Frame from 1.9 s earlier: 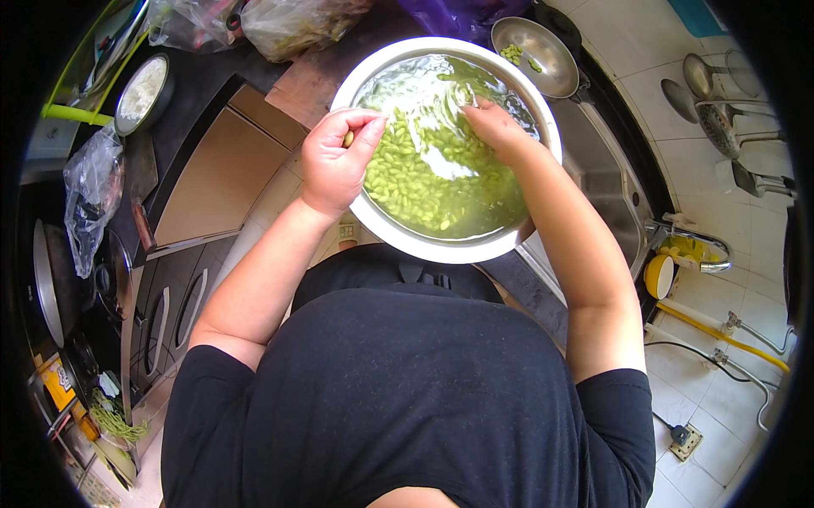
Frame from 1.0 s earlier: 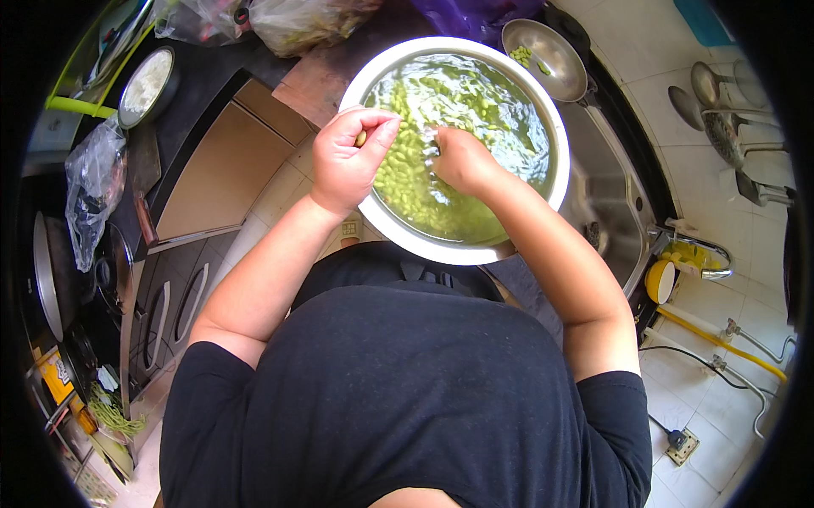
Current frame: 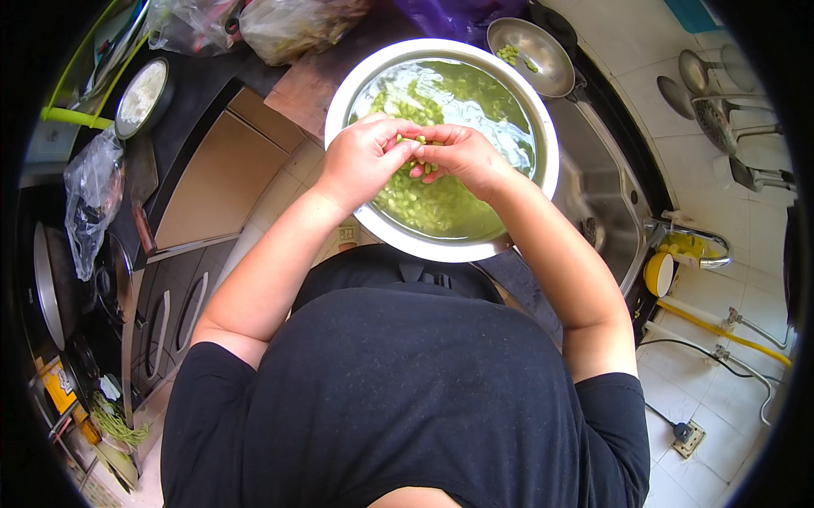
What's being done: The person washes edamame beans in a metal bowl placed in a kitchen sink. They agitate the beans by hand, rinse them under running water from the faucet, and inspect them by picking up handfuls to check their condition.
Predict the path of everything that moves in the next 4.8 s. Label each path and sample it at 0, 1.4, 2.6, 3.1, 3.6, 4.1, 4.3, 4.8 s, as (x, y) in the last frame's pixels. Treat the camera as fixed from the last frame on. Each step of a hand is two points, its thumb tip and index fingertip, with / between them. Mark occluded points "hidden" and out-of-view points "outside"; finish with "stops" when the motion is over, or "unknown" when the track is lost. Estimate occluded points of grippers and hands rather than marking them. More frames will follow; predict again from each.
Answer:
mass of green shelled edamame beans: (426, 175) (426, 169) (426, 169) (425, 169) (426, 175) (438, 188) (436, 179) (431, 169)
left hand: (410, 146)/(415, 132) (334, 101)/(344, 98) (365, 106)/(373, 106) (366, 106)/(375, 104) (369, 106)/(376, 104) (369, 106)/(377, 105) (369, 106)/(376, 106) (359, 101)/(372, 110)
right hand: (416, 150)/(403, 143) (402, 132)/(404, 126) (474, 104)/(478, 102) (455, 130)/(461, 131) (425, 171)/(430, 188) (436, 151)/(417, 178) (447, 138)/(421, 155) (481, 95)/(470, 88)

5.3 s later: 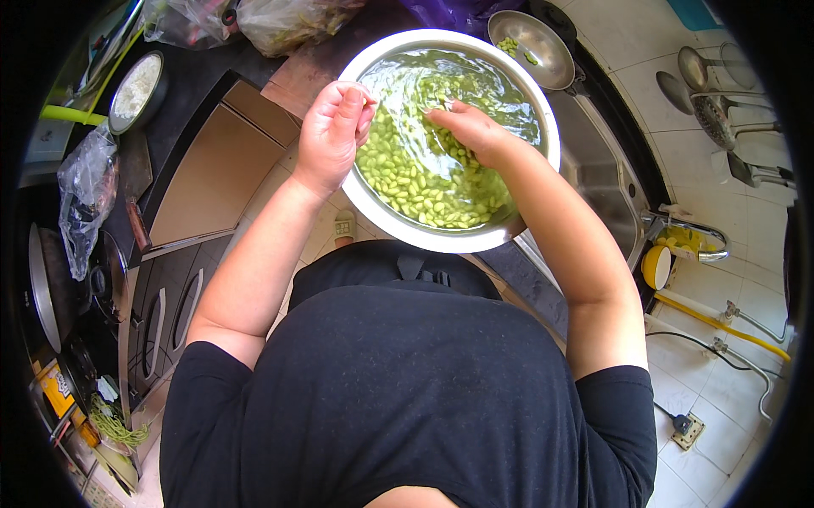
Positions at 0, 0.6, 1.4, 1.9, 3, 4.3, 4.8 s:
mass of green shelled edamame beans: (426, 163) (423, 159) (416, 174) (409, 172) (427, 166) (431, 160) (431, 160)
small handful of blemished edamame beans: hidden hidden (358, 124) (367, 132) (384, 146) (348, 110) (353, 108)
left hand: (355, 91)/(370, 102) (356, 92)/(371, 102) (361, 93)/(370, 97) (358, 95)/(369, 100) (416, 155)/(420, 133) (347, 89)/(359, 83) (347, 86)/(358, 91)
right hand: (426, 115)/(436, 108) (406, 163)/(398, 163) (400, 156)/(386, 168) (382, 151)/(372, 154) (437, 136)/(408, 118) (487, 127)/(484, 121) (413, 154)/(411, 143)

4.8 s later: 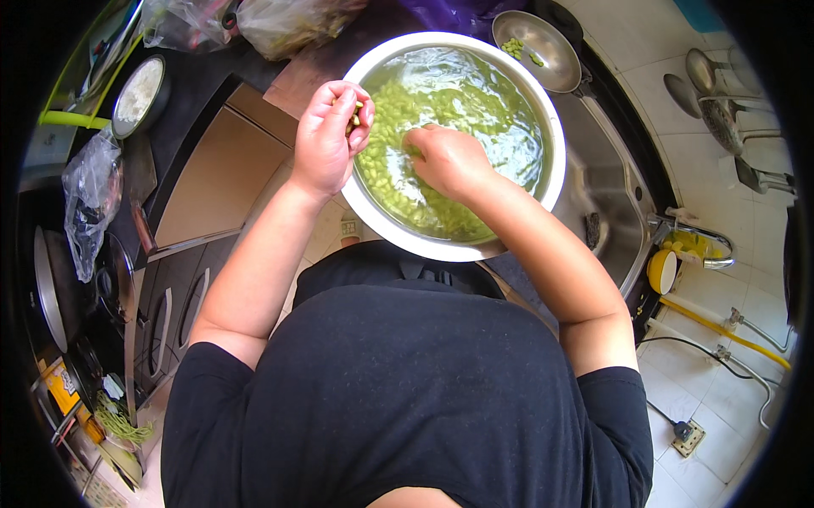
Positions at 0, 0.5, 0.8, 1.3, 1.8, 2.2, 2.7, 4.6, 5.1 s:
mass of green shelled edamame beans: (422, 165) (422, 165) (422, 165) (422, 165) (422, 165) (422, 165) (422, 165) (449, 167) (447, 166)
small handful of blemished edamame beans: (355, 116) (357, 119) (402, 143) (369, 137) (181, 183) (90, 220) hidden hidden hidden
left hand: (348, 92)/(360, 98) (351, 93)/(365, 98) (401, 112)/(419, 131) (343, 117)/(380, 107) (166, 185)/(166, 179) (71, 240)/(81, 218) (72, 186)/(81, 159) (433, 107)/(449, 114) (430, 103)/(449, 107)
right hand: (417, 159)/(415, 148) (407, 155)/(411, 141) (416, 156)/(418, 126) (483, 141)/(476, 121) (435, 98)/(425, 85) (428, 76)/(425, 69) (464, 106)/(467, 100) (487, 124)/(468, 125) (485, 127)/(471, 117)

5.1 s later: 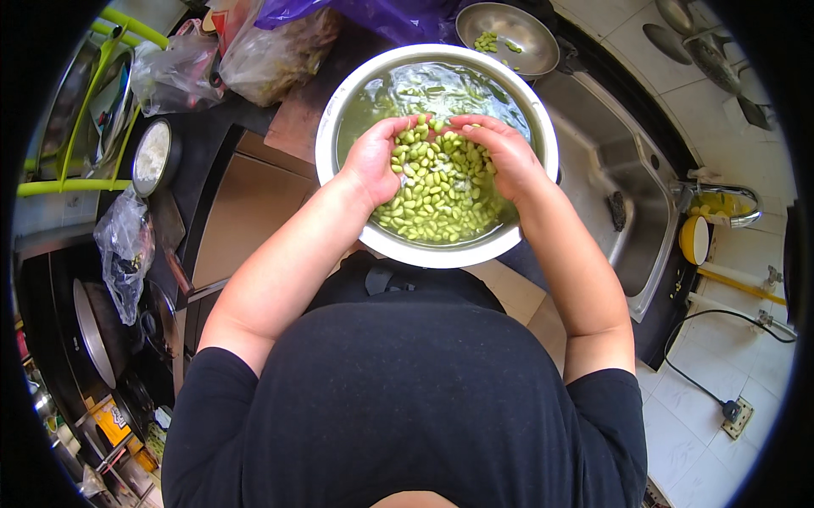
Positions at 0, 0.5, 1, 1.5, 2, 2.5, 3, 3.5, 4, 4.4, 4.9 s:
mass of green shelled edamame beans: (438, 175) (432, 174) (433, 164) (432, 143) (429, 159) (430, 173) (430, 178) (434, 184) (431, 170) (430, 175) (422, 180)
left hand: (408, 119)/(428, 118) (402, 90)/(403, 84) (427, 96)/(442, 108) (425, 95)/(441, 103) (416, 102)/(431, 103) (400, 118)/(392, 111) (410, 141)/(423, 152) (425, 140)/(444, 150) (420, 124)/(433, 128) (411, 120)/(425, 123) (408, 114)/(414, 113)
right hand: (467, 129)/(453, 122) (478, 101)/(479, 96) (454, 105)/(445, 112) (460, 95)/(445, 105) (465, 102)/(451, 105) (496, 120)/(495, 121) (473, 142)/(463, 155) (449, 140)/(433, 152) (462, 128)/(449, 133) (463, 129)/(452, 126) (473, 131)/(461, 130)

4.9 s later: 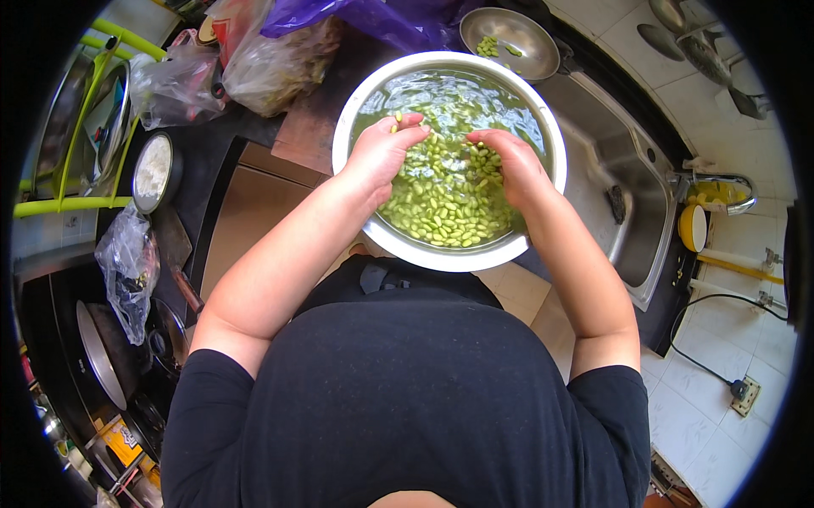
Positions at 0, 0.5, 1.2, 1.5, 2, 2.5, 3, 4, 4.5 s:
mass of green shelled edamame beans: (445, 188) (447, 179) (445, 161) (443, 152) (445, 163) (440, 185) stops
left hand: (421, 122)/(425, 121) (410, 90)/(402, 90) (436, 97)/(450, 106) (433, 104)/(439, 107) (431, 118)/(442, 125) (428, 117)/(439, 124) (412, 171)/(425, 149) (405, 185)/(415, 173) (414, 181)/(428, 177)
right hand: (483, 136)/(471, 135) (488, 101)/(491, 102) (456, 105)/(444, 112) (458, 114)/(447, 112) (476, 133)/(458, 130) (503, 129)/(488, 126) (505, 150)/(495, 137) (442, 222)/(439, 215) (437, 207)/(437, 201)

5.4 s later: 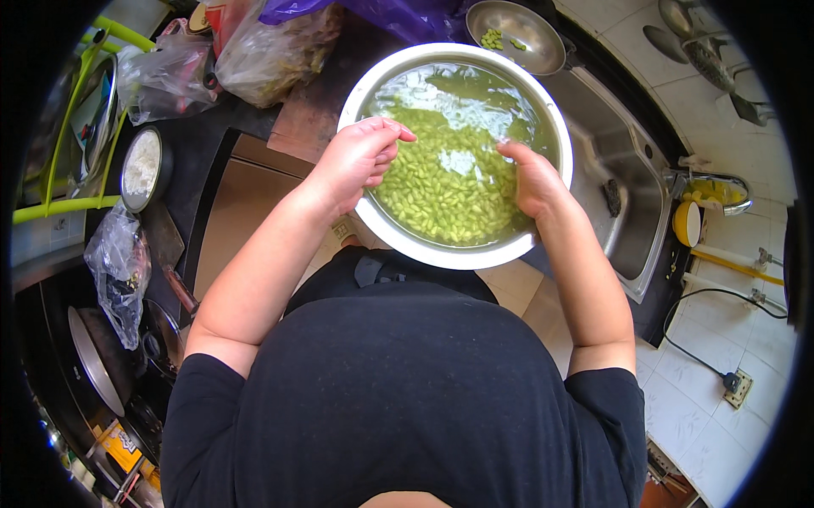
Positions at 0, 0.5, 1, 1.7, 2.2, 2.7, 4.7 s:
right hand: (499, 145)/(494, 139) (472, 158)/(461, 160) (480, 147)/(460, 151) (459, 149)/(458, 145) (385, 166)/(390, 158) (419, 114)/(410, 102) (456, 138)/(435, 137)

